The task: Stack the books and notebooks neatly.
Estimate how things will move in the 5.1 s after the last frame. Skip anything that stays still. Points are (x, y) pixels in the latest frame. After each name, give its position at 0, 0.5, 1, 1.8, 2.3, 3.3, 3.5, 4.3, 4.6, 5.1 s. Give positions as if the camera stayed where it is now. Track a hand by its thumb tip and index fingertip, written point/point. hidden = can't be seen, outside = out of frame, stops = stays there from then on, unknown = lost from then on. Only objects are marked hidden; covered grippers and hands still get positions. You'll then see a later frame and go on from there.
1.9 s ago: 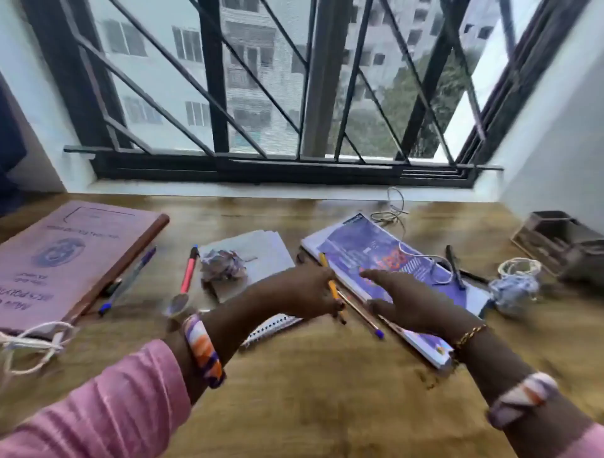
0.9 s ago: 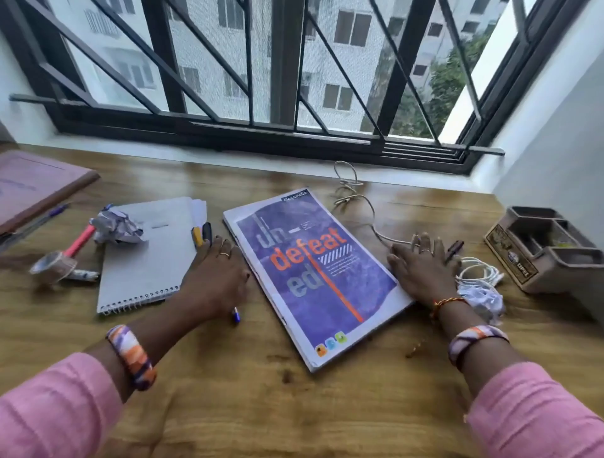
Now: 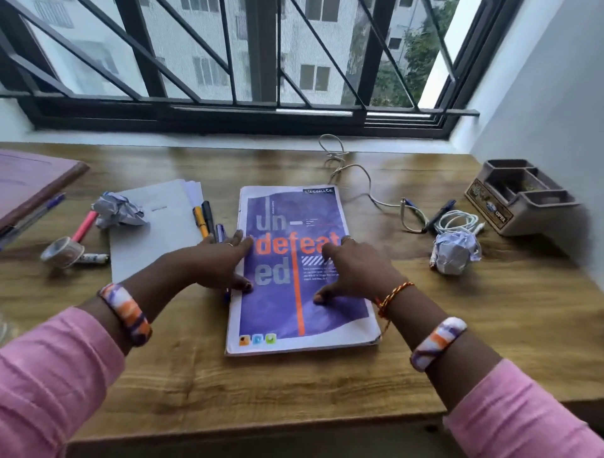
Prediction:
purple notebook: (295, 264) (299, 326) stops
pink record book: (33, 184) (33, 184) (33, 184) outside outside (28, 89) (204, 129) (309, 256) (305, 245) (294, 249)
left hand: (255, 283)/(254, 231) (212, 262)/(233, 231) outside outside outside outside outside (257, 251)/(241, 236) (249, 233)/(243, 226) (264, 272)/(242, 256)
right hand: (313, 302)/(325, 256) (270, 276)/(277, 240) outside outside outside outside (178, 52)/(213, 37) (345, 244)/(350, 252) (338, 251)/(346, 244) (323, 322)/(340, 266)

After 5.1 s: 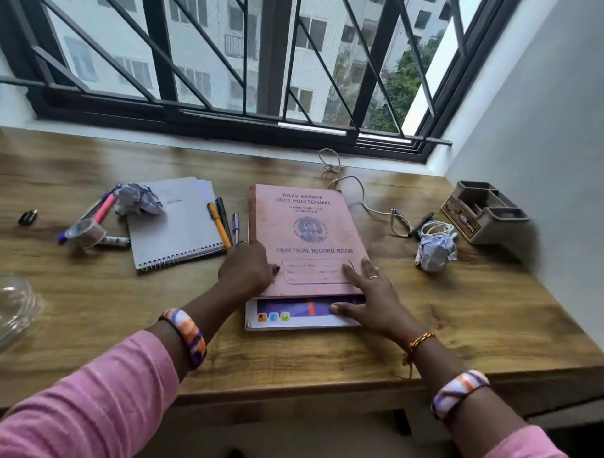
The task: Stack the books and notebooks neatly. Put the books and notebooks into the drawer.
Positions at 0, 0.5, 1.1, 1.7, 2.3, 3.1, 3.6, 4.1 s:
pink record book: (308, 240) (309, 241) (340, 267) stops
spiral notepad with black cover: (176, 223) (176, 223) (167, 215) (163, 154) (294, 204) (290, 229) stops
wooden drawer: hidden (364, 407) (364, 407) (364, 407) (364, 407) (364, 407) (364, 407) (384, 395)
left hand: (276, 262)/(254, 247) (260, 272)/(254, 250) (149, 240)/(166, 236) (102, 51)/(131, 39) (262, 191)/(264, 197) (281, 244)/(265, 232) (311, 343)/(314, 309) (179, 448)/outside
right hand: (329, 306)/(343, 260) (330, 303)/(339, 265) (203, 261)/(202, 225) (176, 152)/(166, 150) (301, 205)/(300, 198) (313, 252)/(314, 224) (328, 352)/(326, 333) (344, 445)/(338, 374)

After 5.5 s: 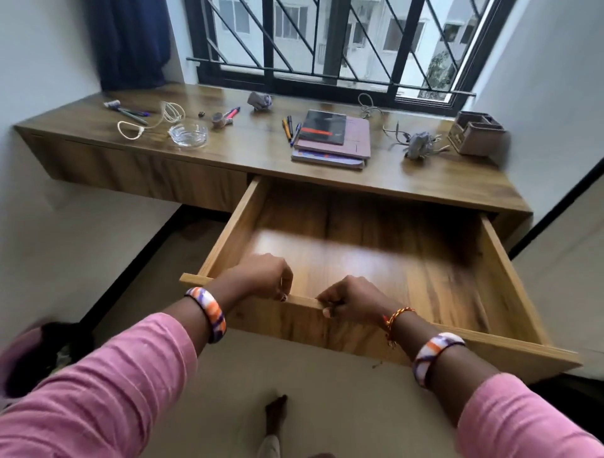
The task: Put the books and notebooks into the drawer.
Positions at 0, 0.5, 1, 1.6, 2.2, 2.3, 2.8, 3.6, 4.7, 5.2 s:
purple notebook: (327, 159) (327, 159) (327, 159) (327, 159) (331, 207) (337, 222) (300, 292) (277, 347) (293, 237) (297, 231)
pink record book: (349, 140) (349, 140) (349, 140) (349, 140) (353, 169) (355, 180) (350, 244) (306, 282) (301, 295) (308, 277)
spiral notepad with black cover: (323, 128) (323, 128) (323, 128) (323, 128) (320, 149) (320, 157) (307, 210) (266, 263) (254, 299) (255, 285)
wooden drawer: (373, 274) (363, 304) (368, 311) (375, 300) (375, 300) (375, 300) (375, 300) (375, 300) (375, 300) (369, 306)
left hand: (285, 297)/(288, 291) (266, 358)/(270, 356) (270, 359)/(273, 359) (316, 168)/(307, 150) (295, 169)/(291, 176) (288, 167)/(293, 181) (281, 241)/(284, 242) (254, 328)/(246, 320) (252, 330)/(221, 338) (309, 382)/(310, 369)
right hand: (325, 311)/(315, 296) (323, 385)/(308, 366) unknown

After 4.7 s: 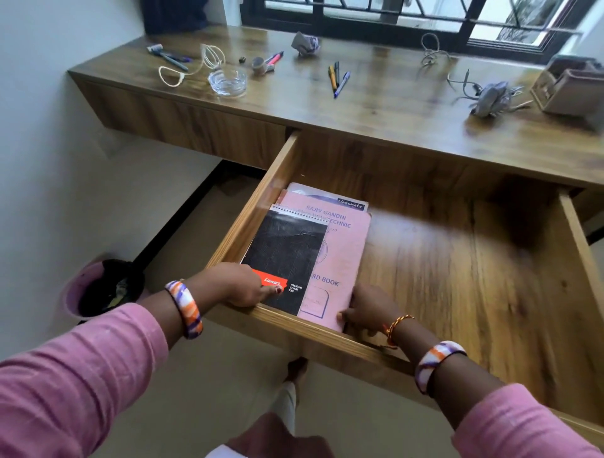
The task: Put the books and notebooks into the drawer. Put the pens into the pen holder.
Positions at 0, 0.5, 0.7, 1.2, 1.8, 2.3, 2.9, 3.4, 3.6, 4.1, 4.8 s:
pink record book: (332, 260) (340, 242) (340, 242) (340, 242) hidden hidden hidden hidden hidden hidden hidden
spiral notepad with black cover: (283, 259) (285, 245) (285, 245) (285, 245) hidden hidden hidden hidden hidden hidden hidden
wooden drawer: (415, 279) (403, 278) (398, 271) (406, 224) (405, 199) (399, 177) (411, 151) hidden hidden hidden hidden
orange pen: (332, 79) (332, 79) (332, 79) (332, 79) (332, 79) (332, 79) (332, 79) (332, 79) (333, 86) (321, 74) outside
black pen: (337, 75) (337, 75) (337, 75) (337, 75) (337, 75) (337, 75) (337, 75) (337, 75) (338, 84) (338, 60) outside
left hand: (279, 288)/(249, 292) (331, 346)/(334, 334) (335, 327)/(340, 314) (359, 224)/(361, 226) (378, 165)/(400, 126) (381, 151)/(385, 152) (390, 127)/(394, 127) (330, 67)/(323, 68) (334, 70)/(326, 68) (317, 56)/(316, 56) outside
right hand: (335, 312)/(343, 302) (365, 372)/(368, 351) (365, 351)/(372, 343) (388, 245)/(385, 237) (398, 178)/(414, 139) (414, 163)/(416, 152) (392, 124)/(397, 126) (344, 60)/(345, 60) (336, 58)/(339, 59) (337, 42)/(336, 47) outside

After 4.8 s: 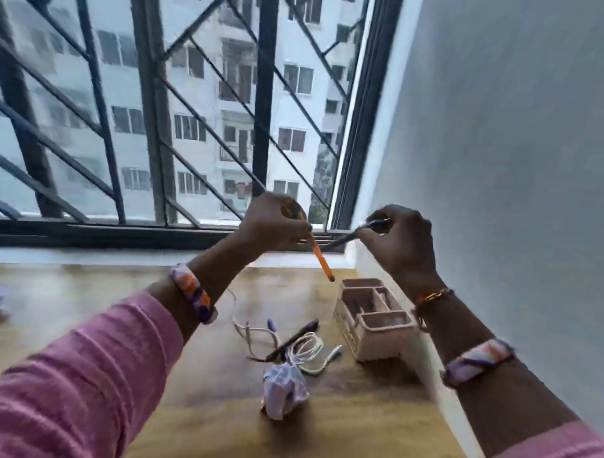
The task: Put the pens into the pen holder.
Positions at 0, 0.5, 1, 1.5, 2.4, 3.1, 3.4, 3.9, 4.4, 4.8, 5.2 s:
orange pen: (319, 253) (357, 274) (351, 275) stops
black pen: (357, 233) (368, 267) (343, 270) stops
clear ballpoint pen with blue cap: outside outside outside outside outside outside outside outside (136, 273) (361, 247) (377, 266)
left hand: (306, 227)/(303, 226) (361, 253)/(360, 251) (264, 292)/(264, 279) outside outside outside outside outside (90, 288)/(89, 284) (293, 288)/(289, 283) (309, 328)/(301, 323)
right hand: (357, 229)/(361, 223) (386, 250)/(379, 241) (279, 277)/(273, 271) (37, 388)/(79, 365) outside outside outside outside (167, 252)/(155, 239) (378, 237)/(376, 225) (386, 255)/(386, 241)

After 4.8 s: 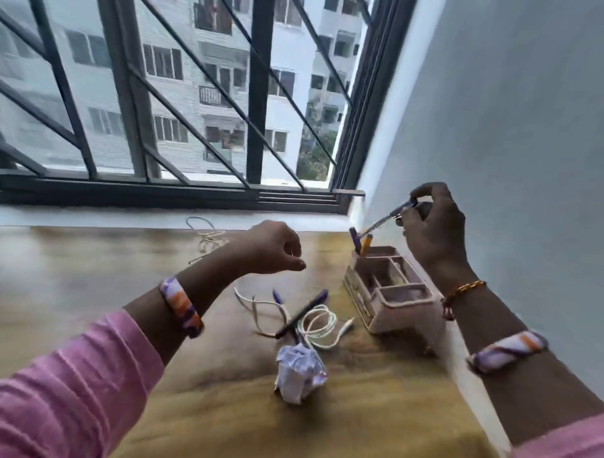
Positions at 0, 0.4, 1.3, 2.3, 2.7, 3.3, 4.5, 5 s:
clear ballpoint pen with blue cap: (387, 218) (397, 237) (374, 246) (374, 246) hidden hidden hidden hidden
clear ballpoint pen with blue cap: outside outside outside outside outside outside (412, 251) (390, 257)
dark pen with navy cap: (302, 314) (302, 314) (412, 214) (380, 242) hidden hidden hidden hidden
slim pen with blue cap: (283, 310) (283, 310) (283, 310) (300, 324) (111, 264) outside (449, 256) (427, 250)
left hand: (305, 264)/(299, 257) (317, 301)/(307, 295) (366, 236)/(365, 213) (149, 352)/(150, 329) outside outside (410, 229)/(414, 233) (393, 255)/(388, 251)
right hand: (408, 206)/(407, 192) (409, 225)/(409, 209) (415, 199)/(418, 189) (273, 291)/(272, 289) (125, 267)/(117, 254) outside (466, 223)/(469, 217) (415, 237)/(422, 220)

